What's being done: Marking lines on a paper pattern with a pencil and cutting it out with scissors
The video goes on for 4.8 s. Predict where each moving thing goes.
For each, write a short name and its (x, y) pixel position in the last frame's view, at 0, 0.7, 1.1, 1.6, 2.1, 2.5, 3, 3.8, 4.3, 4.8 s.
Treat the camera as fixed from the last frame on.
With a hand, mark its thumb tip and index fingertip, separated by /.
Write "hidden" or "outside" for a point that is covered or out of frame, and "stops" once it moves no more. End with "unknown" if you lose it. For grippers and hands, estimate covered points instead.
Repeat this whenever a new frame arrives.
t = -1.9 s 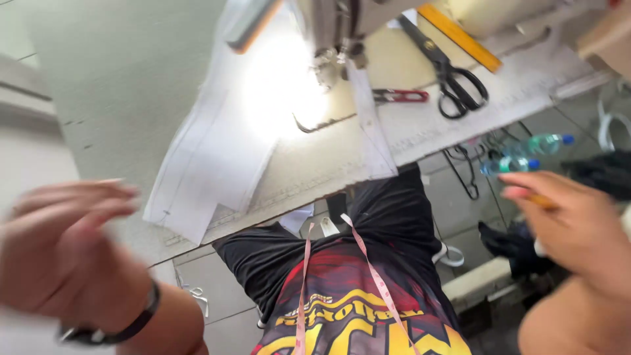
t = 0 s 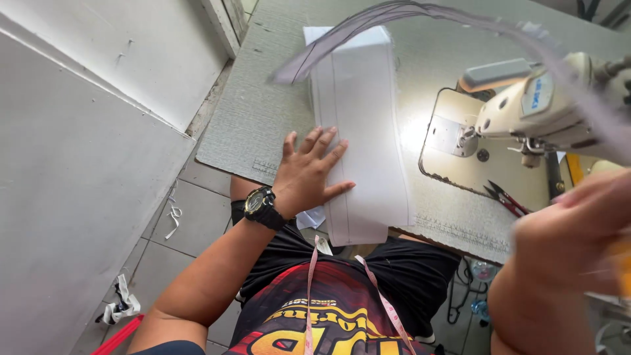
yellow pencil: hidden (388, 195) (342, 81) (362, 69) (367, 62) (363, 65) (363, 65) (409, 62) (399, 41) (389, 20)
narrow stitched pattern strip: hidden (345, 154) (341, 147) (346, 129) (347, 119) (349, 118) (349, 119) (347, 121) (345, 118) (345, 115)
wide white fabric piece: (357, 138) (368, 127) (366, 133) (369, 129) (372, 124) stops
left hand: (352, 184)/(344, 143) (356, 126)/(348, 88) (351, 114)/(338, 79) (345, 119)/(350, 59) stops

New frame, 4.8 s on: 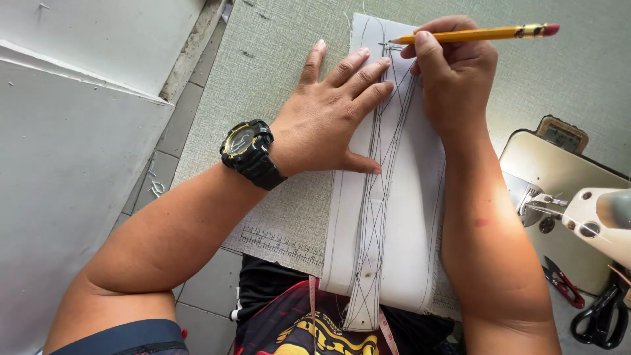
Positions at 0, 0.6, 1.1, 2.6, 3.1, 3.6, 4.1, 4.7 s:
yellow pencil: (471, 35) (468, 32) (461, 34) (461, 95) (468, 305) (368, 266) (353, 112) (341, 99)
narrow stitched pattern strip: (378, 185) (379, 188) (379, 189) (375, 198) (372, 201) (376, 168) (380, 273) (394, 36)
left hand: (376, 175)/(388, 84) (375, 179)/(388, 86) (380, 172)/(388, 77) (378, 178)/(411, 75) (379, 178)/(412, 77) (387, 175)/(398, 120) (418, 132)/(419, 82) (414, 110)/(402, 76)
right hand: (422, 33)/(417, 40) (416, 34)/(413, 42) (410, 35)/(409, 43) (439, 85)/(437, 87) (425, 280)/(424, 279) (357, 243)/(349, 228) (338, 145)/(339, 134) (333, 98)/(342, 72)

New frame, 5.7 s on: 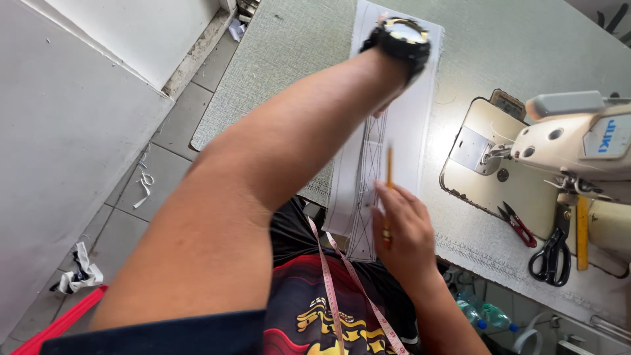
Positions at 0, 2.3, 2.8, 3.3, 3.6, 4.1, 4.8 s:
yellow pencil: (389, 187) (398, 157) stops
narrow stitched pattern strip: (372, 150) (376, 134) (375, 137) (378, 138) (376, 133) stops
right hand: (373, 210)/(376, 187) (362, 197)/(384, 160) stops

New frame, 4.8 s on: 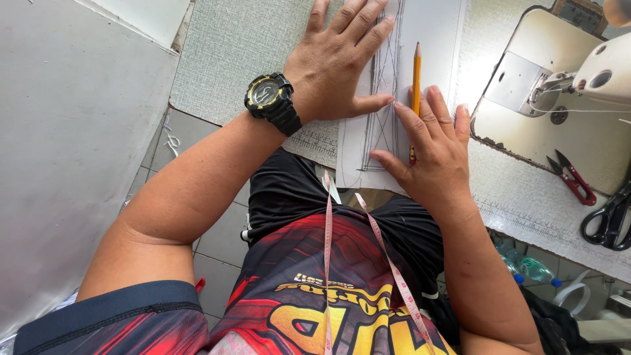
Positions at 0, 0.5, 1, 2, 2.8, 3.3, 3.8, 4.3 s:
yellow pencil: (416, 99) (416, 99) (416, 100) (418, 90) (416, 89) (417, 89) (440, 95) (428, 48)
narrow stitched pattern strip: (386, 69) (387, 69) (387, 68) (397, 12) (399, 17) (398, 20) outside (395, 11)
wide white fabric piece: (407, 59) (408, 58) (408, 57) outside outside (462, 1) outside (428, 7)
left hand: (393, 100)/(391, 20) (393, 100)/(391, 19) (393, 100)/(391, 20) (393, 99)/(396, 15) (393, 98)/(396, 18) (391, 100)/(395, 20) (379, 118)/(391, 21) (385, 114)/(394, 15)
right hand: (371, 154)/(397, 107) (371, 153)/(397, 106) (372, 154)/(398, 107) (373, 151)/(398, 102) (374, 152)/(398, 103) (373, 152)/(397, 104) (384, 141)/(420, 89) (412, 61)/(426, 24)

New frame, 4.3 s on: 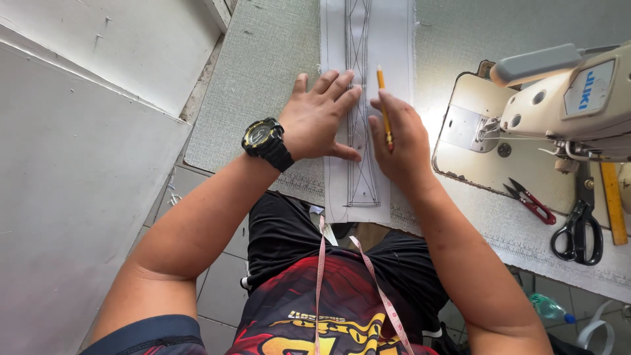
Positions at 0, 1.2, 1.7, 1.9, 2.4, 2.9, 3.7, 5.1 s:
yellow pencil: (385, 108) (375, 108) (376, 109) (376, 109) (390, 109) (390, 76) (415, 232) (414, 243)
narrow stitched pattern strip: (358, 84) (358, 113) (358, 114) (357, 114) (359, 114) (360, 113) (361, 121) (359, 110)
wide white fabric piece: (372, 84) (372, 112) stops
left hand: (361, 159)/(359, 86) (358, 160)/(357, 87) (356, 159)/(358, 88) (356, 160)/(358, 88) (358, 161)/(358, 86) (362, 163)/(360, 83) (361, 164)/(359, 84) (362, 199)/(360, 140)
right hand: (374, 118)/(380, 92) (364, 124)/(369, 100) (364, 124)/(370, 100) (364, 124)/(370, 100) (381, 112)/(380, 94) (383, 80)/(380, 65) (403, 232)/(396, 216) (404, 241)/(394, 228)

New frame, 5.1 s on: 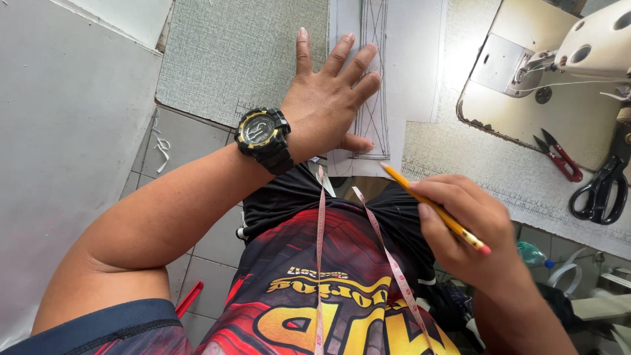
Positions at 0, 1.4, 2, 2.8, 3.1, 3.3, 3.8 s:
yellow pencil: (435, 208) (422, 185) (406, 101) (401, 140) (398, 154) (395, 154) (380, 213)
narrow stitched pattern strip: (374, 39) (372, 37) (371, 44) (369, 58) (372, 57) (373, 61) (372, 66)
left hand: (370, 152)/(372, 80) (366, 153)/(372, 78) (369, 132)/(372, 14) (364, 151)/(371, 30) (377, 91)/(373, 28) (379, 98)/(373, 34) (375, 116)/(375, 31)
right hand: (422, 206)/(411, 190) (412, 174)/(405, 170) (400, 97)/(391, 89) (393, 129)/(383, 132) (392, 143)/(381, 142) (389, 145)/(377, 142) (371, 195)/(367, 206)

